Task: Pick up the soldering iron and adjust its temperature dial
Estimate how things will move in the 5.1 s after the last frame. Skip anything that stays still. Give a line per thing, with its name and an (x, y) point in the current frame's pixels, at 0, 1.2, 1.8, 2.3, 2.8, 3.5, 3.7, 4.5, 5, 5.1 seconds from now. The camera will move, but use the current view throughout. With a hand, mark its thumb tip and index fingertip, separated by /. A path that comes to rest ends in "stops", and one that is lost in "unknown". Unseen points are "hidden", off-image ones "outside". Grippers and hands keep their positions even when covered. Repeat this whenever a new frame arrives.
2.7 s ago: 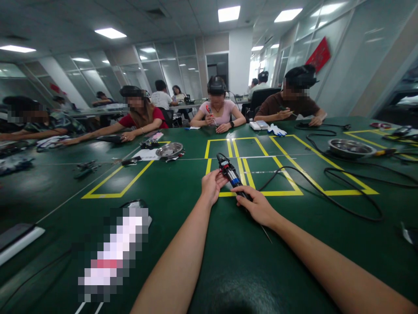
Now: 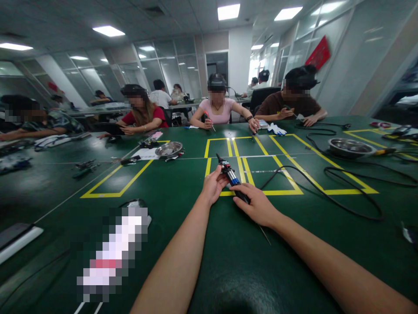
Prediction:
black corded soldering iron with blue band: (236, 185) (306, 177) (310, 171) (269, 174) (246, 184) (238, 186) stops
left hand: (221, 167)/(226, 168) (229, 174)/(227, 169) (226, 170)/(228, 170) (222, 167)/(228, 172) (227, 168)/(230, 170) (223, 168)/(226, 171) stops
right hand: (236, 200)/(230, 190) (310, 172)/(314, 168) (295, 171)/(296, 167) (262, 180)/(264, 171) (245, 194)/(243, 175) (238, 201)/(232, 190) stops

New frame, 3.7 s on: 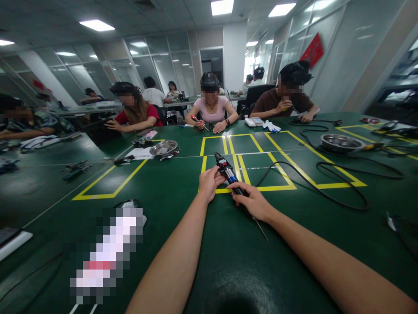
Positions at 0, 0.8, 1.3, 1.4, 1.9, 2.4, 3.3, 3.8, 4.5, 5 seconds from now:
black corded soldering iron with blue band: (234, 183) (234, 183) (233, 182) (234, 182) (233, 182) (234, 183) (230, 183) (231, 180) (291, 172) (289, 171)
right hand: (234, 197)/(228, 187) (234, 196)/(228, 187) (234, 196)/(228, 189) (234, 196)/(228, 189) (234, 196)/(228, 188) (234, 197)/(229, 189) (231, 200)/(226, 186) (232, 197)/(226, 190) (293, 166)/(293, 161) (287, 168)/(288, 162)

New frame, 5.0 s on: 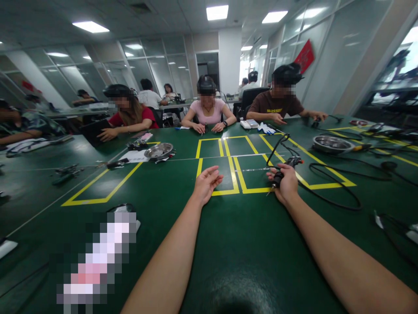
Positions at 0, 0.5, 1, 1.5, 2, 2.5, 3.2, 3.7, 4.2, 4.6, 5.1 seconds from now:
black corded soldering iron with blue band: (282, 173) (250, 176) (228, 183) stops
left hand: (219, 172)/(217, 167) (215, 169)/(219, 169) (211, 167)/(214, 169) (213, 170)/(214, 170) stops
right hand: (280, 169)/(281, 164) (244, 180)/(252, 164) (230, 197)/(233, 178) (229, 194)/(229, 187) stops

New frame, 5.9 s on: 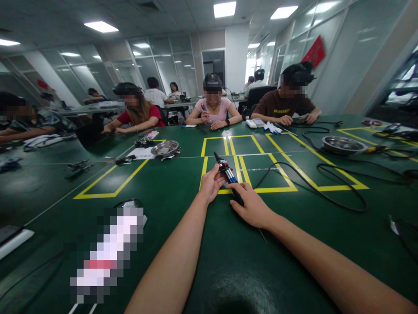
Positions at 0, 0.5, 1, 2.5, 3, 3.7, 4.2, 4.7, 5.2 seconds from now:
black corded soldering iron with blue band: (233, 183) (237, 182) (280, 168) (281, 173) (250, 177) (237, 187) stops
left hand: (218, 165)/(224, 166) (222, 166)/(227, 168) (230, 174)/(230, 171) (226, 170)/(226, 172) (223, 167)/(229, 172) (216, 164)/(224, 168) (219, 167)/(221, 170) stops
right hand: (233, 201)/(228, 185) (234, 199)/(227, 189) (276, 166)/(280, 161) (269, 172)/(278, 164) (246, 186)/(254, 166) (234, 190)/(232, 189) (230, 195)/(233, 195) stops

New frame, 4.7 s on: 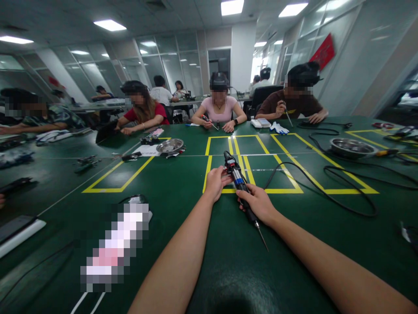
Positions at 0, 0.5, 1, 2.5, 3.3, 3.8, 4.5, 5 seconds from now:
right hand: (237, 191)/(239, 192) (237, 192)/(239, 192) (238, 191)/(238, 192) (238, 192)/(239, 192) (238, 192)/(239, 192) (237, 191)/(237, 187) (237, 203)/(233, 201) (238, 198)/(233, 195)

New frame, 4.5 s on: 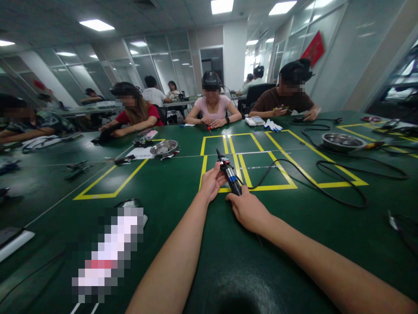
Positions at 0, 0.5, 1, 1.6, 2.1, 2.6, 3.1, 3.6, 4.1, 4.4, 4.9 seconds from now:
black corded soldering iron with blue band: (234, 183) (235, 181) (279, 166) (291, 171) (290, 166) (258, 169) (234, 181) stops
right hand: (233, 202)/(229, 201) (234, 197)/(228, 195) (270, 165)/(274, 162) (290, 165)/(293, 162) (275, 166)/(278, 163) (250, 180)/(254, 166) (236, 197)/(242, 172) (234, 193)/(238, 177) stops

